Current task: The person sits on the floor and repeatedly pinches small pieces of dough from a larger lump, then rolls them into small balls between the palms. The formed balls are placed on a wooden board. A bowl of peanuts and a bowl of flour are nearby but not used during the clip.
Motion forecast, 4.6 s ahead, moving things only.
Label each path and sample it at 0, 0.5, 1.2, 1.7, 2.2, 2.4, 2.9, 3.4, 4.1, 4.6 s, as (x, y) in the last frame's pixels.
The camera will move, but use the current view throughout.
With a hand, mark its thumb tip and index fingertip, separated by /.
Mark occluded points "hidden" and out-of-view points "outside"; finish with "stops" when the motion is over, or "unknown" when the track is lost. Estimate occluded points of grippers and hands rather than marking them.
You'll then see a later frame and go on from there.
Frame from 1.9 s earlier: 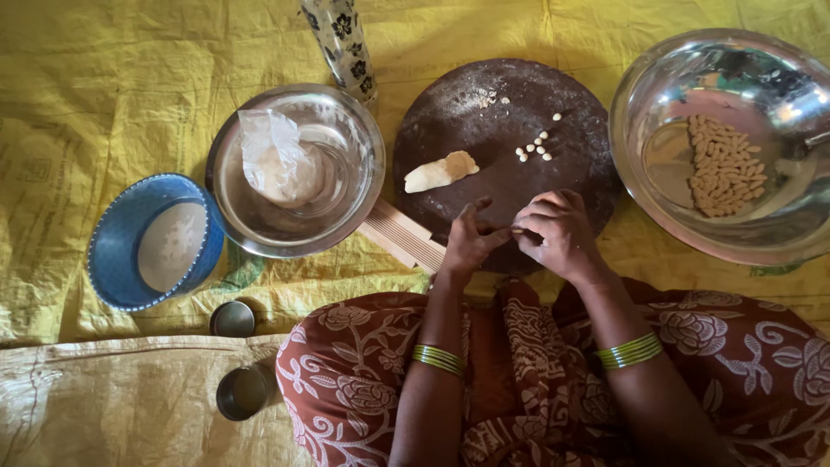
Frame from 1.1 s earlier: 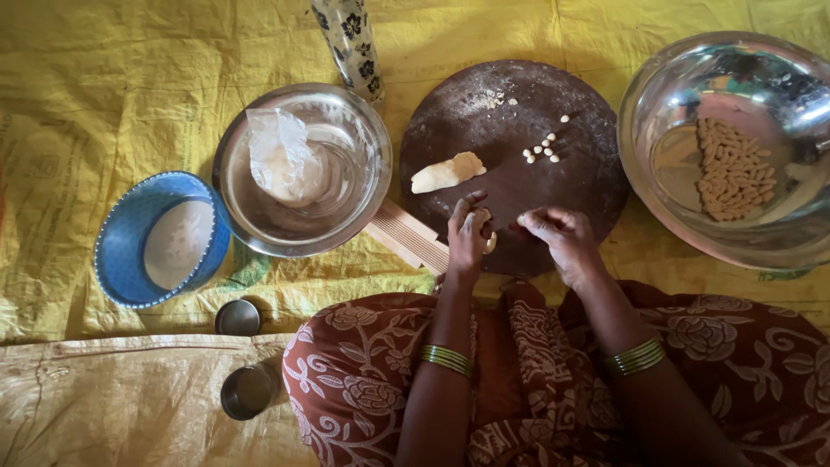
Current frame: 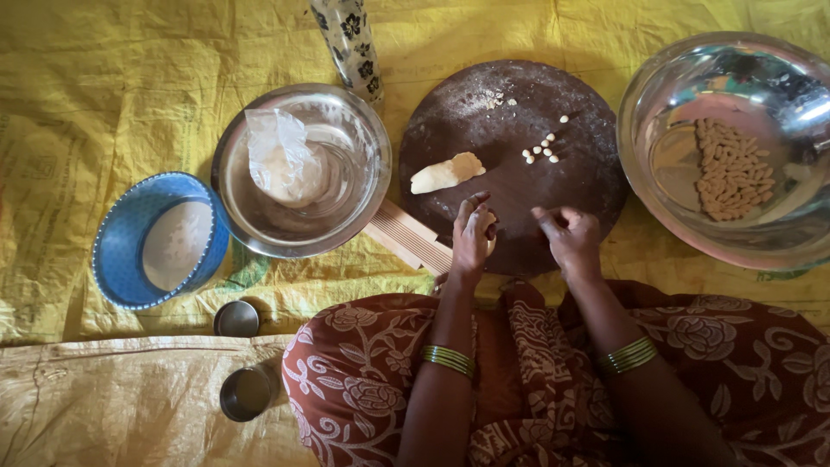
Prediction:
left hand: (485, 208)/(491, 200) (481, 204)/(488, 193) (494, 215)/(501, 207) (500, 214)/(498, 200) (506, 218)/(497, 198) stops
right hand: (539, 214)/(545, 226) (530, 217)/(537, 212) (576, 188)/(576, 178) (576, 229)/(566, 219) (538, 218)/(538, 200) (524, 229)/(513, 209) (526, 228)/(518, 220) (519, 235)/(521, 225) (546, 212)/(545, 203) (531, 225)/(539, 223)

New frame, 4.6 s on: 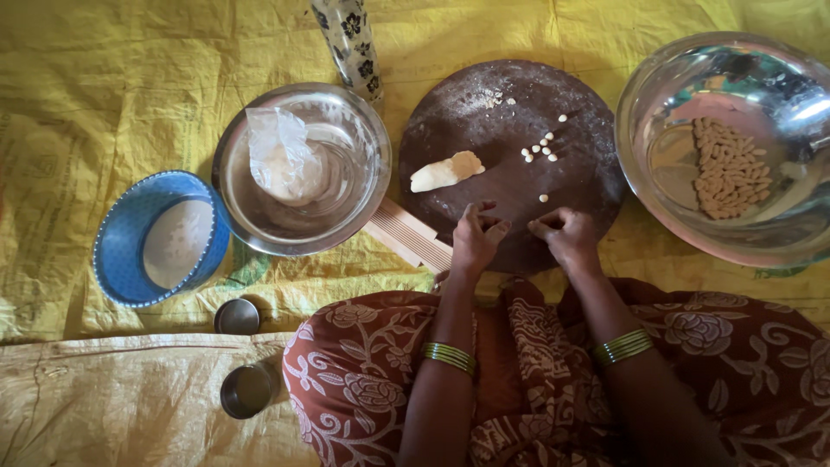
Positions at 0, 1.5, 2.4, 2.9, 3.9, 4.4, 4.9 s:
left hand: (507, 224)/(491, 205) (488, 214)/(481, 202) (489, 214)/(482, 203) (503, 217)/(488, 205) (507, 232)/(489, 206) (505, 233)/(482, 210) (497, 222)/(482, 207)
right hand: (531, 226)/(538, 224) (559, 211)/(556, 206) (562, 220)/(547, 203) (529, 218)/(527, 204) (521, 239)/(519, 224) (517, 243)/(520, 229) (515, 234)/(519, 226)

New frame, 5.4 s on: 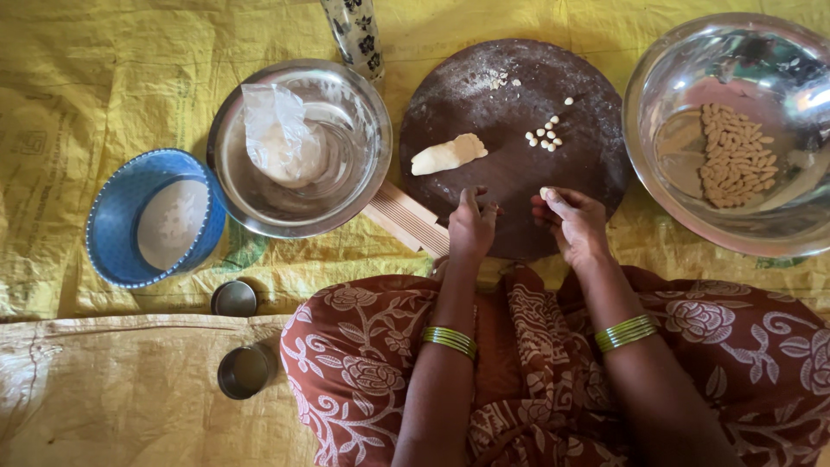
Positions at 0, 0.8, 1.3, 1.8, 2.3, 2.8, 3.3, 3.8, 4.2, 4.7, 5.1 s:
small strip of dough: hidden hidden hidden hidden hidden hidden hidden (528, 202) (526, 213) (523, 228) (520, 240)
small dough ball: (545, 193) hidden hidden hidden hidden (592, 131) hidden hidden hidden hidden hidden
left hand: (492, 204)/(483, 190) (496, 208)/(487, 193) (510, 196)/(501, 177) (517, 190)/(506, 174) (518, 188)/(507, 171) (520, 188)/(510, 172) (522, 191)/(521, 190) (524, 203)/(521, 177) (523, 222)/(508, 193) (524, 223)/(508, 195) (525, 221)/(523, 195)
right hand: (548, 193)/(545, 191) (573, 182)/(553, 199) (563, 178)/(557, 188) (574, 123)/(584, 120) (549, 138)/(554, 135) (591, 126)/(595, 120) (594, 105)/(602, 116) (555, 212)/(555, 190) (538, 231)/(533, 215) (539, 232)/(539, 218) (553, 209)/(553, 200)

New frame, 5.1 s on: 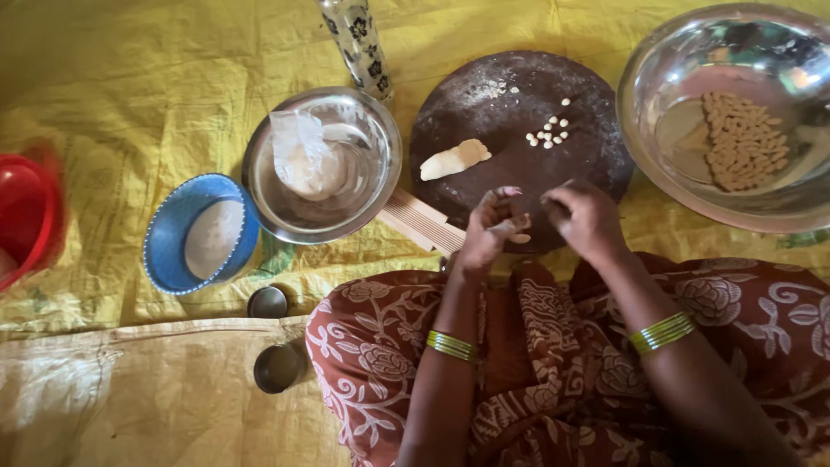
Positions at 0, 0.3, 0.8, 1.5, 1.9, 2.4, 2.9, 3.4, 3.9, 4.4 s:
small strip of dough: (519, 237) (508, 235) (505, 235) (506, 232) (508, 230) (508, 231) (501, 235) (493, 236) (486, 206) (485, 199)
small dough ball: hidden (567, 193) hidden hidden (571, 190) hidden hidden hidden hidden (546, 147)
left hand: (521, 218)/(518, 194) (510, 205)/(511, 186) (510, 206)/(506, 190) (512, 203)/(505, 186) (515, 201)/(509, 183) (515, 204)/(508, 187) (512, 208)/(503, 191) (483, 203)/(482, 196) (482, 195)/(481, 189) (484, 194)/(483, 184)
right hand: (547, 205)/(546, 197) (568, 192)/(564, 183) (579, 185)/(574, 182) (574, 189)/(571, 186) (569, 186)/(563, 181) (570, 175)/(559, 193) (560, 191)/(561, 193) (563, 202)/(558, 193) (544, 210)/(550, 201) (570, 175)/(571, 168)

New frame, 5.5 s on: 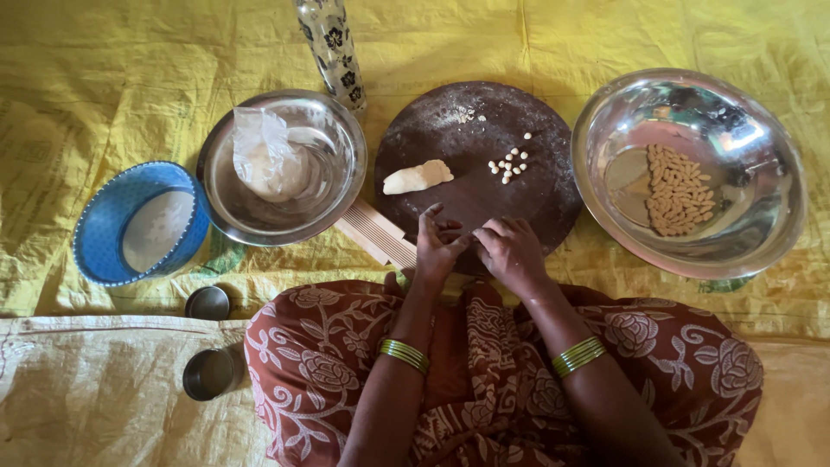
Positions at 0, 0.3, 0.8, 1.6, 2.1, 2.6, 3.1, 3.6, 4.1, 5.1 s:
small dough ball: hidden hidden hidden (506, 220) (509, 218) (512, 217) hidden hidden hidden (508, 187)
left hand: (469, 239)/(443, 206) (471, 237)/(455, 211) (473, 242)/(451, 219) (469, 229)/(462, 215) (469, 230)/(461, 217) (469, 231)/(462, 218) (469, 230)/(462, 216) (469, 231)/(461, 218) (471, 231)/(464, 217) (471, 227)/(454, 214)
right hand: (482, 245)/(478, 230) (477, 244)/(480, 234) (481, 244)/(482, 235) (506, 221)/(502, 215) (507, 227)/(510, 218) (518, 216)/(508, 219) (509, 223)/(512, 215) (507, 219)/(511, 216) (523, 227)/(525, 220) (476, 240)/(477, 226)

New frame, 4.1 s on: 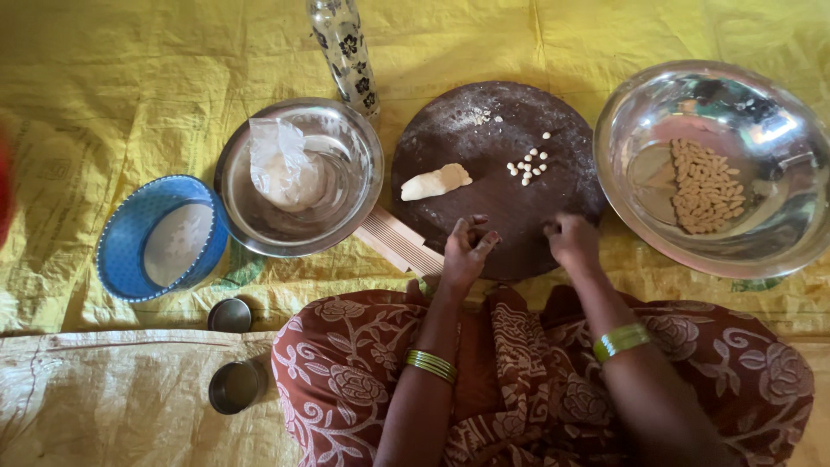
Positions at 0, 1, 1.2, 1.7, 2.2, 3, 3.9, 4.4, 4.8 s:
small strip of dough: hidden (499, 236) (501, 238) (497, 249) (492, 260) (487, 259) stops
right hand: (546, 228)/(548, 220) (500, 244)/(500, 228) (502, 245)/(503, 231) (507, 252)/(508, 242) (520, 230)/(522, 225) (532, 229)/(536, 217) (531, 227)/(530, 219) (535, 219)/(535, 212) (527, 219)/(538, 225)

